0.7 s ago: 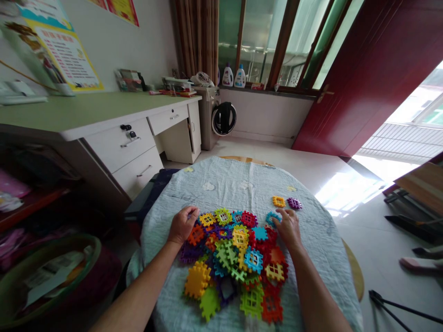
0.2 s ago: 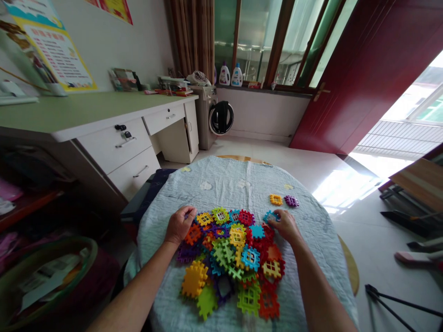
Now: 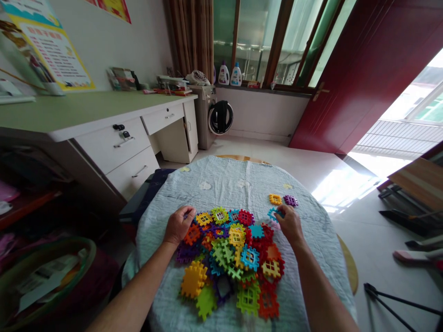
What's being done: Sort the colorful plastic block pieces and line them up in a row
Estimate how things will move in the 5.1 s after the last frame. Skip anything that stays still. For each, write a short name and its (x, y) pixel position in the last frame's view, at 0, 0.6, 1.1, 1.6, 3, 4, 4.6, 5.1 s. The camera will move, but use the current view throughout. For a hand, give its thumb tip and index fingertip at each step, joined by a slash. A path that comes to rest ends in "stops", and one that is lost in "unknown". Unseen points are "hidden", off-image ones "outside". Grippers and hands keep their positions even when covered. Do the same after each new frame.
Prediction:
solid light blue block piece: (257, 231) (257, 231) (255, 232) (275, 222) (280, 218) (273, 212) (260, 196) (261, 196)
right hand: (275, 214)/(275, 213) (278, 228)/(275, 228) (254, 239)/(250, 228) (271, 225)/(272, 216) (275, 220)/(280, 211) (271, 217)/(271, 207) (261, 203)/(257, 194) (270, 193)/(272, 183)

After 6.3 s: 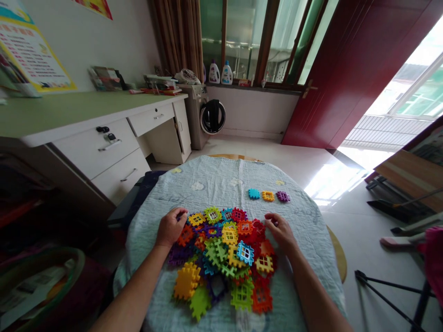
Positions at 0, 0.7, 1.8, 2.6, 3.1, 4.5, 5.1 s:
orange window block piece: (244, 228) (281, 220) (272, 229) (272, 229) hidden hidden hidden
solid orange block piece: (267, 249) (267, 249) (268, 244) (279, 236) (277, 232) (240, 192) (239, 192)
right hand: (266, 221)/(264, 218) (280, 223)/(278, 220) (280, 255)/(267, 243) (277, 242)/(279, 230) (271, 234)/(277, 229) (240, 199)/(239, 193) (240, 200)/(241, 192)

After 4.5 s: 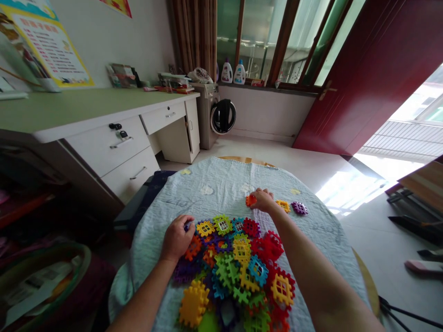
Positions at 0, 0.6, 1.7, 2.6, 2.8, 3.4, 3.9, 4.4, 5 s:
red window block piece: hidden hidden hidden (273, 242) (275, 241) (288, 235) hidden hidden hidden
solid red block piece: hidden hidden hidden hidden hidden (273, 246) (276, 244) (275, 238) (276, 237)
right hand: (251, 208)/(250, 200) (252, 208)/(252, 199) (250, 208)/(250, 199) (279, 238)/(277, 233) (275, 242)/(276, 238) (292, 231)/(291, 224) (274, 247)/(276, 241) (277, 239)/(273, 237) (281, 247)/(274, 229)

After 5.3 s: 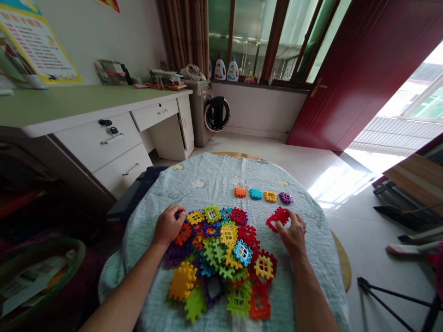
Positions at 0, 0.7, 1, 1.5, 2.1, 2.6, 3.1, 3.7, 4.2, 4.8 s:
solid red block piece: (274, 222) (275, 222) (275, 222) (271, 218) (226, 189) stops
right hand: (277, 221)/(282, 211) (271, 225)/(277, 218) (271, 225)/(277, 220) (267, 224)/(272, 219) (224, 197)/(227, 188) (225, 198)/(226, 189) (240, 193)/(238, 183) (239, 199)/(238, 189) (225, 196)/(227, 189) (241, 189)/(244, 180)

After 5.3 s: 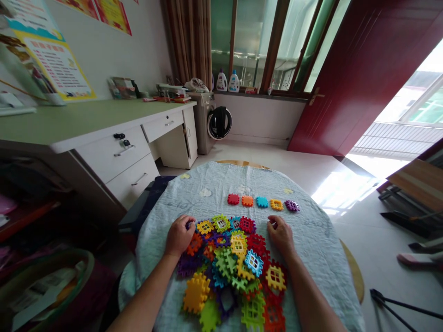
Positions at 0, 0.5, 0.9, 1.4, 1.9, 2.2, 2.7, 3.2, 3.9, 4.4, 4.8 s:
red window block piece: (248, 225) (248, 225) (248, 225) (248, 225) (246, 218) (225, 201) (223, 202) stops
red open-frame block piece: hidden hidden hidden (256, 243) (256, 243) (256, 243) (256, 243) (260, 243) (244, 222) (215, 220) (215, 219)
left hand: (192, 223)/(195, 223) (193, 223)/(195, 223) (194, 224)/(197, 223) (243, 227)/(247, 219) (248, 221)/(248, 217) (230, 197)/(228, 207) (229, 212)/(231, 204) (260, 252)/(259, 244) (246, 223)/(246, 224) (218, 223)/(218, 217) (216, 229)/(218, 216)

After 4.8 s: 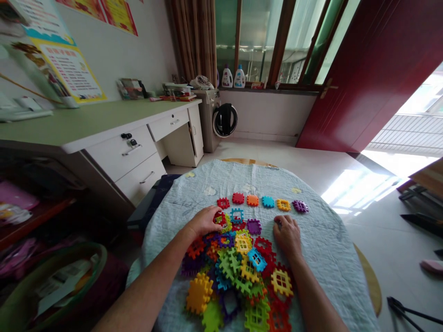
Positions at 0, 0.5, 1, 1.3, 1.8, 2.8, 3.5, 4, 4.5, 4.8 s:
red window block piece: (223, 203) (223, 203) (224, 203) (226, 197) (241, 197) (241, 197) stops
red open-frame block piece: (219, 219) (221, 199) (223, 201) (226, 196) (241, 196) stops
light blue open-frame block piece: (237, 216) (237, 216) (237, 216) (237, 216) (237, 216) (237, 216) (237, 216) (237, 216) (239, 213) (265, 209)
left hand: (220, 229)/(223, 216) (224, 208)/(223, 196) (224, 210)/(222, 204) (226, 204)/(225, 197) (237, 204)/(239, 197) (237, 205)/(238, 198) (203, 210)/(202, 206) (196, 215)/(198, 216) stops
right hand: (277, 224)/(274, 221) (277, 224)/(274, 221) (277, 224)/(274, 221) (277, 224)/(274, 221) (277, 224)/(274, 222) (277, 224)/(274, 221) (277, 224)/(274, 221) (272, 220)/(270, 217) (244, 212)/(243, 212) (268, 213)/(264, 212)

